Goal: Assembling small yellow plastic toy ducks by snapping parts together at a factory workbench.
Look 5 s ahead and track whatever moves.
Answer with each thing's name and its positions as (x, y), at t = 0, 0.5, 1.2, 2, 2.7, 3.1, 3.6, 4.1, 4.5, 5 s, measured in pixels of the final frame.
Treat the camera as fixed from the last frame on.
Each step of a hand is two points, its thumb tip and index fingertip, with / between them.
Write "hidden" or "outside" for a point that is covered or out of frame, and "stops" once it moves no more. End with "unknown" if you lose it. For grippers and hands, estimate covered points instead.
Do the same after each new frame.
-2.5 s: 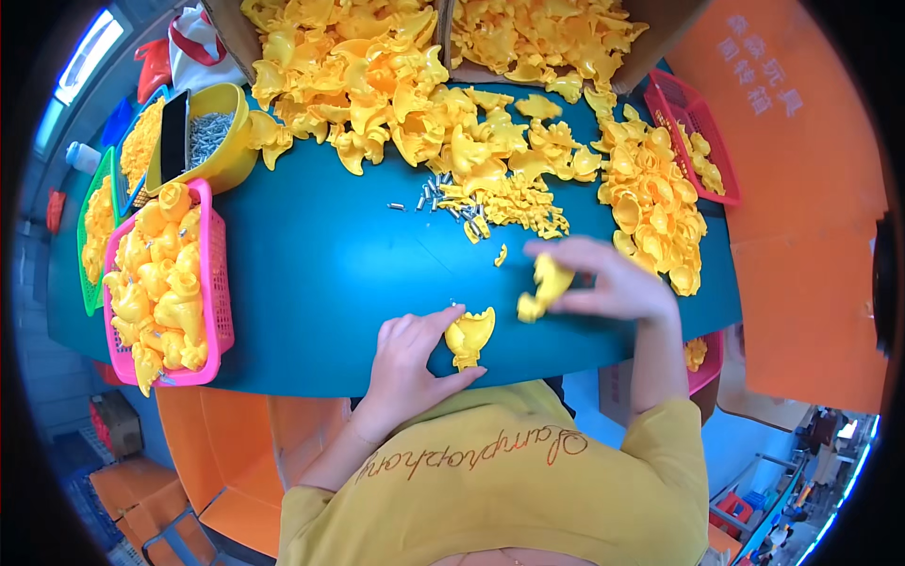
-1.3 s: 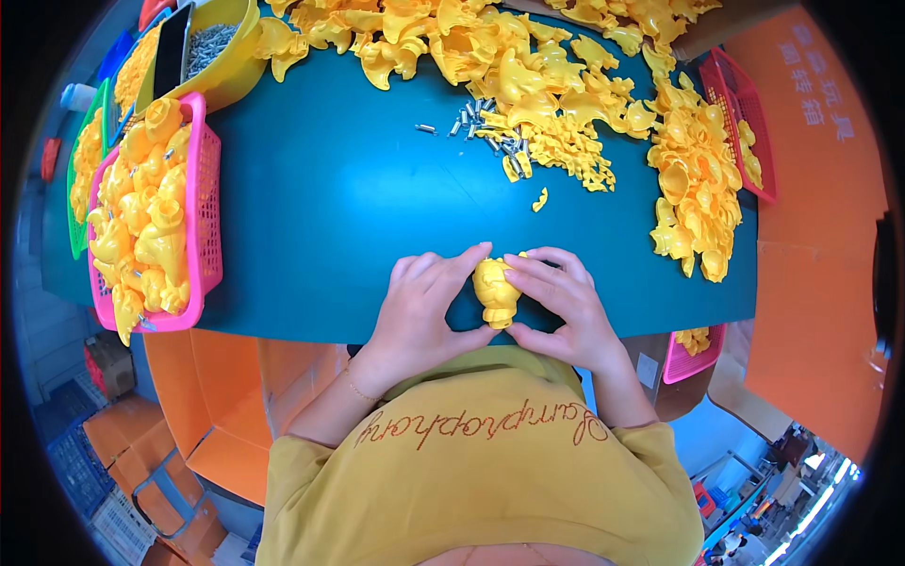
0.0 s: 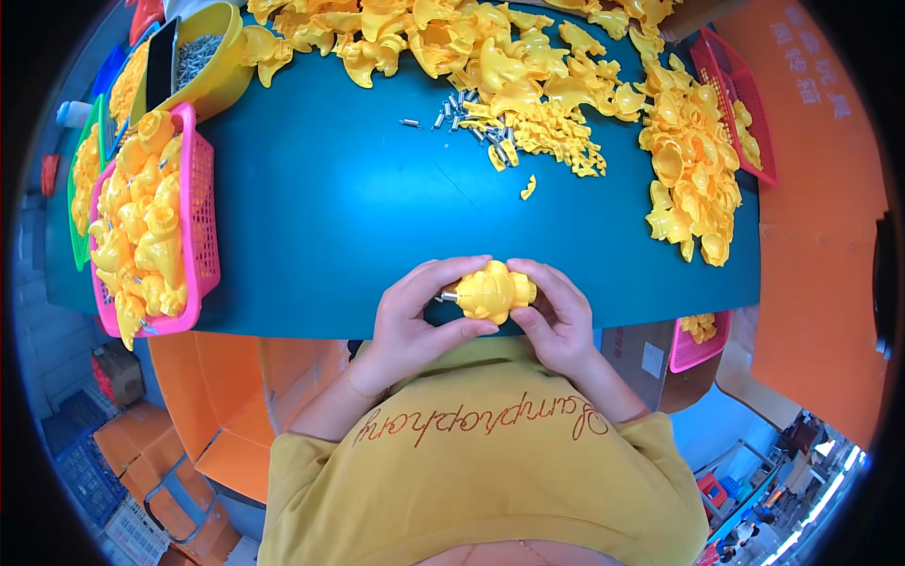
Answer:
yellow duck body half: (493, 293) (495, 291) (140, 232) hidden hidden hidden hidden hidden hidden hidden
yellow duck body half: (493, 289) (495, 288) (143, 229) hidden hidden hidden hidden hidden hidden hidden
small curved yellow clip: (529, 187) (529, 187) (528, 189) (530, 221) (528, 231) (491, 264) (488, 265) (490, 276) (488, 267) (488, 266)
yellow duck body half: hidden hidden hidden hidden (470, 244) (479, 286) (476, 288) (476, 295) (481, 291) (481, 290)
left hand: (488, 329)/(481, 262) (488, 311)/(490, 270) (146, 268)/(123, 256) (422, 73)/(460, 35) (441, 269)/(461, 255) (490, 328)/(494, 285) (488, 334)/(474, 258) stops
right hand: (504, 314)/(509, 261) (495, 310)/(494, 269) (539, 214)/(531, 190) (534, 225)/(535, 215) (532, 242)/(535, 231) (498, 271)/(499, 263) (495, 276)/(498, 266) (503, 296)/(497, 284) (499, 282)/(498, 266) (497, 277)/(497, 267)

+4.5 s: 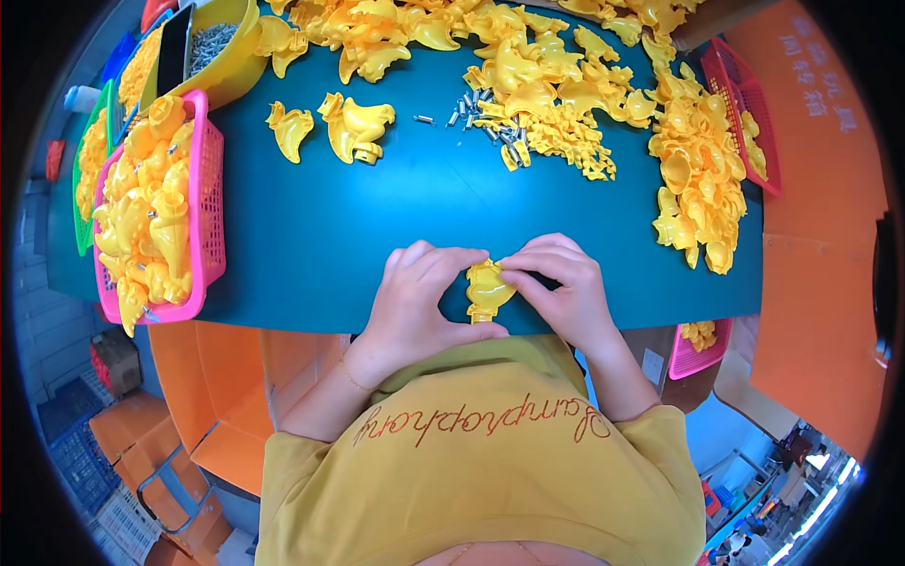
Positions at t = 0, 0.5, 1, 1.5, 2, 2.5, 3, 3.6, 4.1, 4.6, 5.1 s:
small metal spring pin: hidden hidden hidden hidden (494, 199) (492, 254) (495, 254) (480, 248) (473, 240) (473, 234) hidden
yellow oval belly piece: hidden hidden hidden hidden hidden hidden hidden hidden (666, 203) (559, 249) (494, 272)
right hand: (505, 281)/(505, 266) (503, 277)/(504, 266) (517, 290)/(505, 274) (510, 161)/(512, 154) (501, 209)/(499, 194) (509, 268)/(498, 259) (495, 278)/(486, 248) (481, 276)/(476, 236) (656, 206)/(665, 204) (571, 270)/(568, 254) (501, 299)/(499, 282)

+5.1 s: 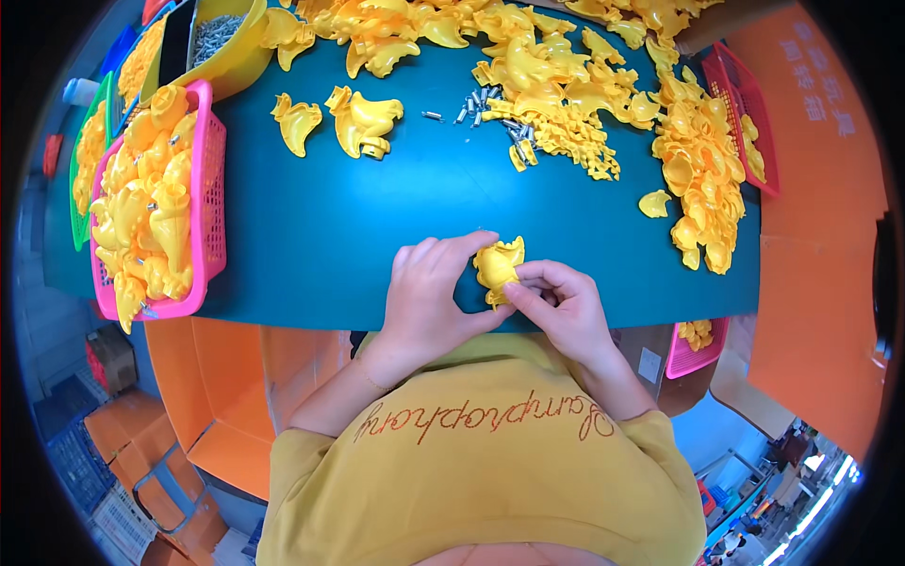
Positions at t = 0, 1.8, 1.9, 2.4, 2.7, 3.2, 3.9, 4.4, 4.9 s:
yellow duck body half: hidden (546, 109) (548, 105) (496, 175) (449, 175) (397, 215) stops
yellow duck body half: hidden hidden hidden (509, 133) (453, 129) (453, 129) (431, 132) (424, 175) (424, 175)
yellow duck body half: hidden hidden hidden hidden hidden hidden hidden (586, 100) (598, 158)
left hand: (502, 303)/(493, 240) (494, 318)/(498, 241) (494, 317)/(500, 242) (495, 314)/(496, 238) (491, 316)/(491, 244) (494, 322)/(503, 260) (490, 324)/(495, 259) (493, 319)/(496, 251) (490, 322)/(495, 248)
right hand: (507, 296)/(505, 279) (564, 125)/(559, 106) (573, 126)/(567, 110) (519, 149)/(512, 168) (437, 203)/(448, 177) (485, 189)/(458, 175) (465, 164)/(456, 146) (605, 118)/(598, 101) (630, 161)/(620, 153)

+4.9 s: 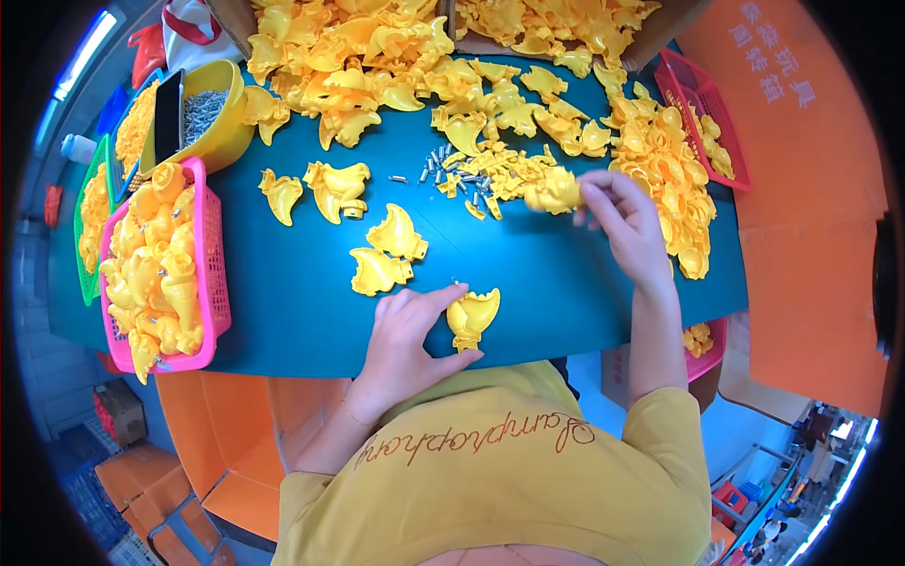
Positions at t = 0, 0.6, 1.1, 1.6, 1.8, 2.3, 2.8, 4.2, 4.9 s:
yellow duck body half: (471, 316) (474, 311) (471, 322) (477, 316) (478, 317) (473, 317) (484, 333) (493, 309) (502, 333)
small metal spring pin: (457, 284) (458, 287) (459, 282) (460, 277) (460, 278) (452, 278) (437, 334) (479, 273) (496, 290)
yellow duck body half: (554, 192) (521, 290) (474, 316) (479, 312) (478, 313) (474, 313) (483, 329) (493, 305) (503, 329)
left hand: (473, 358)/(467, 291) (475, 353)/(458, 274) (471, 352)/(461, 275) (482, 345)/(471, 280) (479, 345)/(471, 282) (483, 355)/(468, 279) (485, 374)/(477, 304) (497, 351)/(490, 273) (487, 371)/(508, 293)
right hand: (584, 190)/(575, 184) (520, 330)/(527, 270) (493, 355)/(479, 302) (502, 348)/(486, 293) (504, 348)/(485, 291) (480, 348)/(481, 288) (492, 360)/(497, 306) (504, 355)/(509, 323) (505, 367)/(505, 303)

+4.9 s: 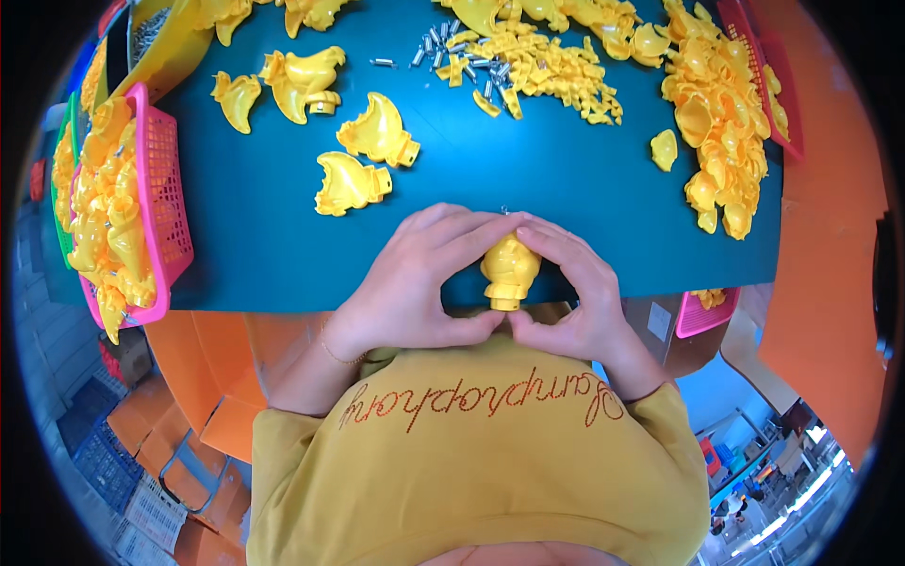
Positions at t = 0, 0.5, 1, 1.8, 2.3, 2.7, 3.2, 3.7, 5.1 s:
yellow duck body half: (509, 270) (509, 278) (503, 272) (508, 275) (497, 247) (498, 244) (495, 250) (497, 238) (507, 244)
small metal spring pin: (506, 214) (508, 219) (512, 226) (517, 223) (489, 205) (487, 201) (483, 218) (486, 198) (490, 189)
yellow duck body half: (511, 266) (510, 273) (508, 268) (521, 272) (595, 242) (565, 223) (564, 218) (561, 224) (504, 239)
left hand: (487, 313)/(522, 221) (480, 309)/(519, 228) (487, 305)/(507, 218) (486, 300)/(512, 235) (486, 291)/(487, 219) (492, 287)/(490, 218) (493, 296)/(488, 237) (490, 279)/(497, 213) (496, 276)/(500, 190)
right hand: (509, 309)/(516, 234) (514, 306)/(518, 239) (516, 311)/(509, 238) (519, 305)/(522, 239) (582, 278)/(598, 194) (549, 287)/(551, 234) (492, 287)/(509, 283) (555, 270)/(573, 206) (513, 293)/(513, 214)

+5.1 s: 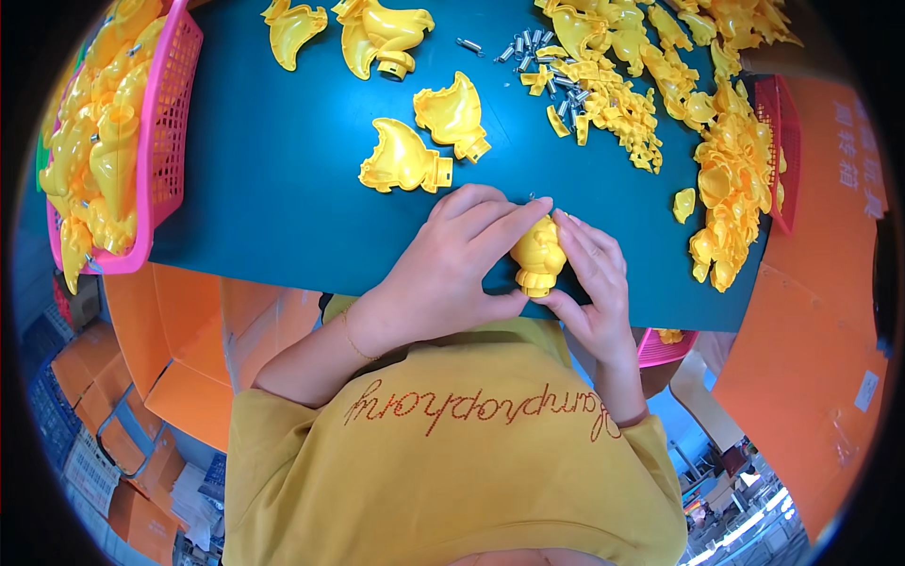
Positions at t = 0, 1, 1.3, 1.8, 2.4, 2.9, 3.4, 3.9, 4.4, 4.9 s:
yellow duck body half: (537, 255) (541, 289) (541, 298) (515, 257) (531, 248) (61, 189) hidden hidden hidden hidden
small metal spring pin: (533, 198) (484, 280) (482, 295) (539, 279) (564, 265) (64, 165) hidden hidden hidden hidden
yellow duck body half: (402, 160) (402, 160) (402, 160) (402, 160) (402, 160) (402, 160) (402, 160) (402, 160) (494, 227) (515, 244)
yellow duck body half: (540, 250) (549, 286) (551, 294) (522, 253) (539, 244) (64, 184) hidden hidden hidden hidden
small curved yellow clip: hidden hidden hidden hidden hidden hidden hidden hidden (577, 204) (525, 212)
left hand: (517, 284)/(554, 204) (526, 331)/(547, 247) (517, 341)/(545, 271) (510, 292)/(528, 234) (524, 271)/(532, 236) (58, 218)/(42, 193) (94, 134)/(65, 130) (446, 209)/(409, 154) (470, 255)/(475, 243) (504, 283)/(520, 200)
right hand: (526, 302)/(548, 228) (530, 332)/(570, 251) (537, 337)/(572, 268) (523, 285)/(555, 233) (537, 266)/(545, 243) (563, 223)/(569, 203) (552, 133)/(549, 110) (563, 155)/(551, 136) (584, 215)/(588, 202) (535, 224)/(538, 209)

